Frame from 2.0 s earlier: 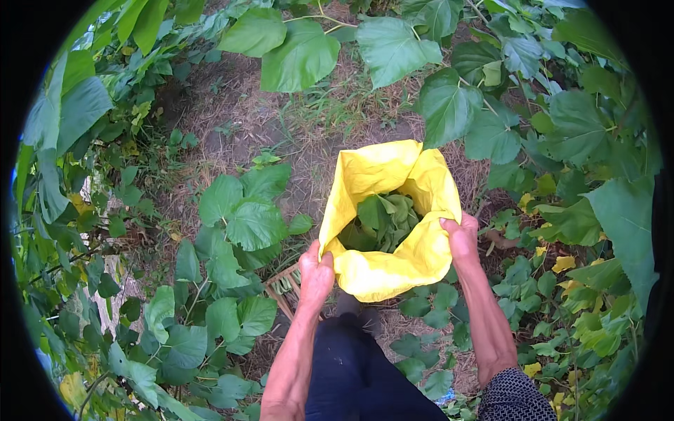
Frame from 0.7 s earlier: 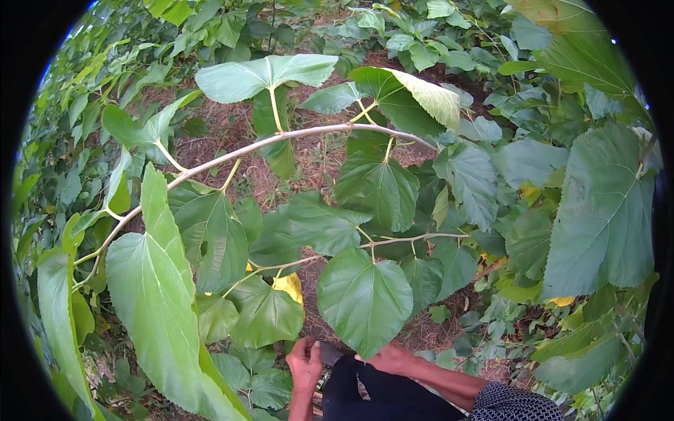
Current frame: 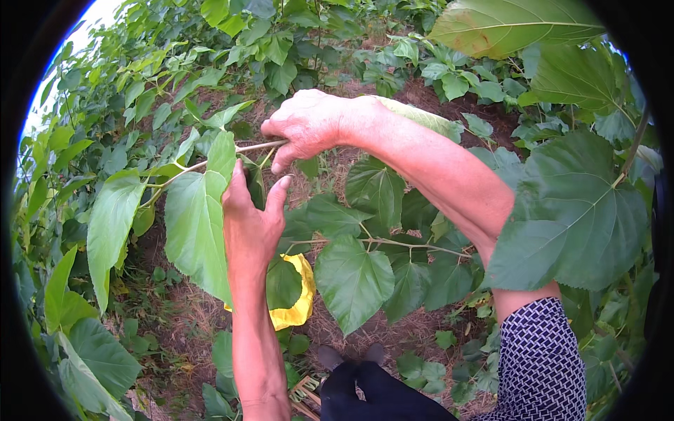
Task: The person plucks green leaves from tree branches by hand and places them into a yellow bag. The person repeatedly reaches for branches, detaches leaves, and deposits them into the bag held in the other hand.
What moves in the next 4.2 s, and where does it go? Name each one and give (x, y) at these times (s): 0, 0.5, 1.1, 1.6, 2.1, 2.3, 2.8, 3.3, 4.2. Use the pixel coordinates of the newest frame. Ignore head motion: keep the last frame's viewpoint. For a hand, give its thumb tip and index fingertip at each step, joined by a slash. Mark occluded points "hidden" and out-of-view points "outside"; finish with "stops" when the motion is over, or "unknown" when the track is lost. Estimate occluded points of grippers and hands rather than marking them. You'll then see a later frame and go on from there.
long thin arching branch: (263, 146) (321, 123) (328, 94) (350, 69) (304, 109) (306, 108) (310, 114) (350, 123) (413, 148)
bunch of green leaves: (247, 179) (331, 119) (354, 117) (353, 114) (351, 110) (341, 122) (328, 130) (399, 158) hidden
bunch of green leaves: hidden hidden hidden hidden hidden hidden (359, 144) (394, 108) (488, 111)
left hand: (278, 180)/(242, 159) (364, 128)/(354, 105) (363, 116)/(358, 116) (382, 122)/(370, 103) (350, 88)/(341, 78) (332, 105)/(329, 90) (317, 114)/(317, 103) (420, 138)/(393, 114) (377, 180)/(372, 164)
right hand: (277, 169)/(280, 137) (368, 123)/(365, 98) (365, 92)/(359, 82) (377, 75)/(384, 65) (369, 119)/(360, 103) (359, 114)/(358, 102) (381, 149)/(371, 127) (399, 119)/(394, 98) (476, 100)/(464, 93)

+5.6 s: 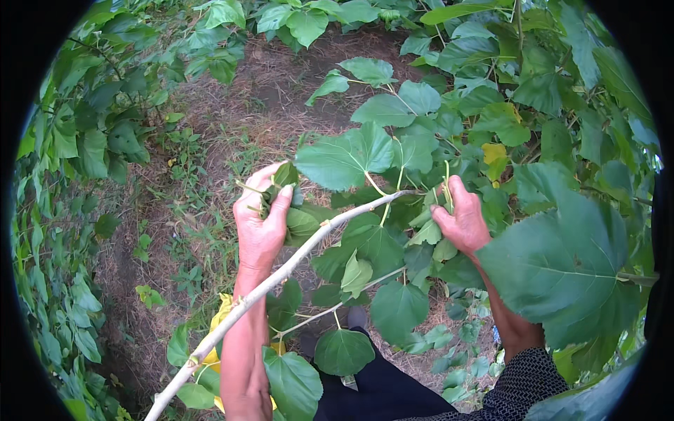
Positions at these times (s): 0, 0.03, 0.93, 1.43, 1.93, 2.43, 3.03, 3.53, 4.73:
long thin arching branch: (284, 270) (284, 270) (284, 270) (284, 270) (284, 270) (284, 270) (284, 270) (284, 270) (326, 218)
bunch of green leaves: (286, 205) (289, 205) (320, 227) (362, 214) (332, 226) (311, 188) (381, 196) (344, 173) (363, 246)
bunch of green leaves: (434, 226) (434, 227) (403, 269) (426, 221) (412, 225) (437, 243) (450, 258) (431, 253) (440, 233)
left hand: (293, 196)/(293, 194) (300, 192)/(299, 189) (355, 208)/(350, 213) (394, 213)/(382, 189) (375, 219)/(378, 213) (369, 209)/(369, 192) (400, 189)/(415, 156) (388, 198)/(385, 181) (362, 211)/(360, 215)
right hand: (436, 207)/(442, 189) (435, 207)/(441, 189) (406, 243)/(412, 246) (429, 202)/(416, 181) (423, 203)/(421, 198) (441, 247)/(448, 239) (451, 250)/(452, 239) (436, 233)/(426, 216) (441, 206)/(445, 200)

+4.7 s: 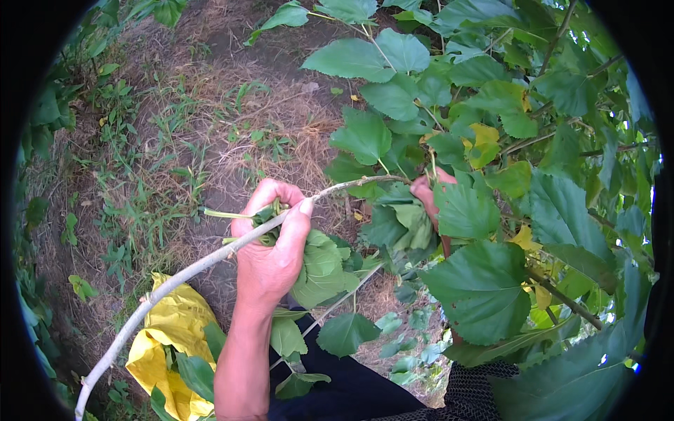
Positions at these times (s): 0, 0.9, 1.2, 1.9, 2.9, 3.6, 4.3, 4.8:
long thin arching branch: (237, 244) (233, 239) (222, 255) (229, 243) hidden hidden hidden hidden
bunch of green leaves: (307, 261) (294, 266) (285, 276) (299, 258) (176, 412) outside (154, 388) hidden
bunch of green leaves: (405, 223) (396, 211) (394, 193) (380, 215) (219, 402) outside (162, 386) hidden
left hand: (309, 204)/(304, 210) (290, 207)/(286, 214) (286, 219)/(280, 226) (292, 196)/(287, 205) (156, 377)/(148, 374) outside/(142, 418) (183, 386)/(150, 376) (205, 405)/(195, 395)
right hand: (411, 191)/(416, 182) (411, 179)/(414, 173) (400, 158)/(399, 155) (394, 190)/(395, 179) (215, 391)/(212, 386) (148, 419)/(151, 416) outside outside

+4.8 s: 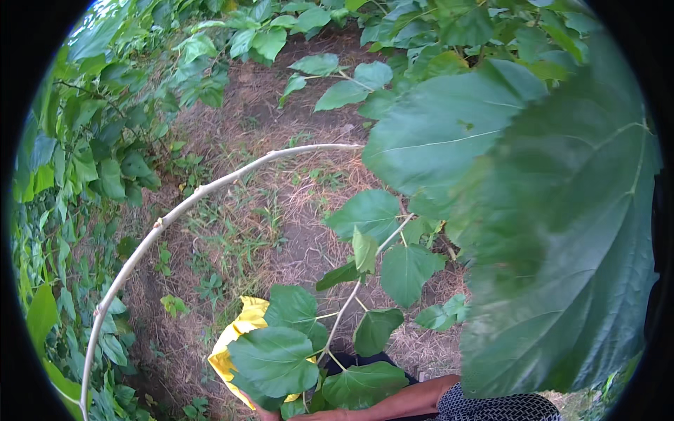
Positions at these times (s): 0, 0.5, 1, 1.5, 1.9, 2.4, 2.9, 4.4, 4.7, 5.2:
handful of green leaves: hidden hidden hidden hidden hidden hidden hidden outside (573, 12) (584, 178)
left hand: (274, 369)/(267, 362) (349, 388)/(346, 383) unknown
right hand: outside (417, 341)/(408, 324) unknown

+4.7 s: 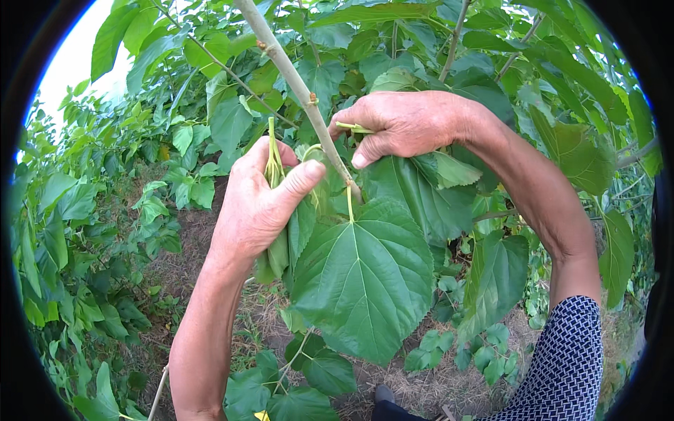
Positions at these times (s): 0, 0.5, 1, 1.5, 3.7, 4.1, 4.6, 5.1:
handful of green leaves: (282, 226) (354, 247) (304, 273) (299, 234) (361, 305) (504, 339) (583, 173) (517, 210)
handful of green leaves: (421, 179) (432, 255) (417, 275) (371, 278) (490, 338) (563, 338) (614, 265) (585, 261)
left hand: (326, 167)/(300, 165) (368, 221)/(356, 219) (310, 269)/(309, 267) (306, 212)/(308, 183) (370, 291)/(363, 290) (516, 357)/(521, 344) (570, 162)/(578, 155) (538, 251)/(524, 165)
right hand: (361, 170)/(342, 143) (395, 246)/(395, 229) (394, 238)/(384, 221) (377, 247)/(378, 234) (489, 317)/(493, 310) (571, 329)/(577, 314) (615, 222)/(624, 182) (557, 270)/(557, 174)

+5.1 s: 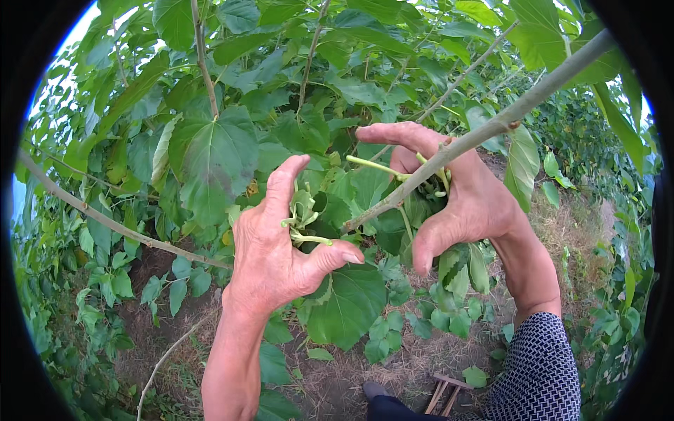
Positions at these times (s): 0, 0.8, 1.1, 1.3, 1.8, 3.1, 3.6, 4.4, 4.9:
handful of green leaves: (311, 221) (318, 287) (299, 299) (293, 299) (271, 283) (349, 351) outside hidden hidden
handful of green leaves: (448, 237) (376, 276) (347, 293) (343, 285) (334, 272) (355, 343) hidden hidden hidden
left hand: (368, 251)/(308, 162) (319, 260)/(305, 252) (297, 280)/(288, 257) (289, 283)/(283, 268) (282, 276)/(274, 265) (342, 338)/(340, 337) (329, 420)/outside outside outside
right hand: (397, 269)/(365, 144) (333, 272)/(319, 238) (315, 279)/(315, 275) (325, 270)/(319, 255) (320, 249)/(307, 228) (337, 323)/(339, 321) (322, 419)/(323, 420) outside (338, 413)/(342, 405)

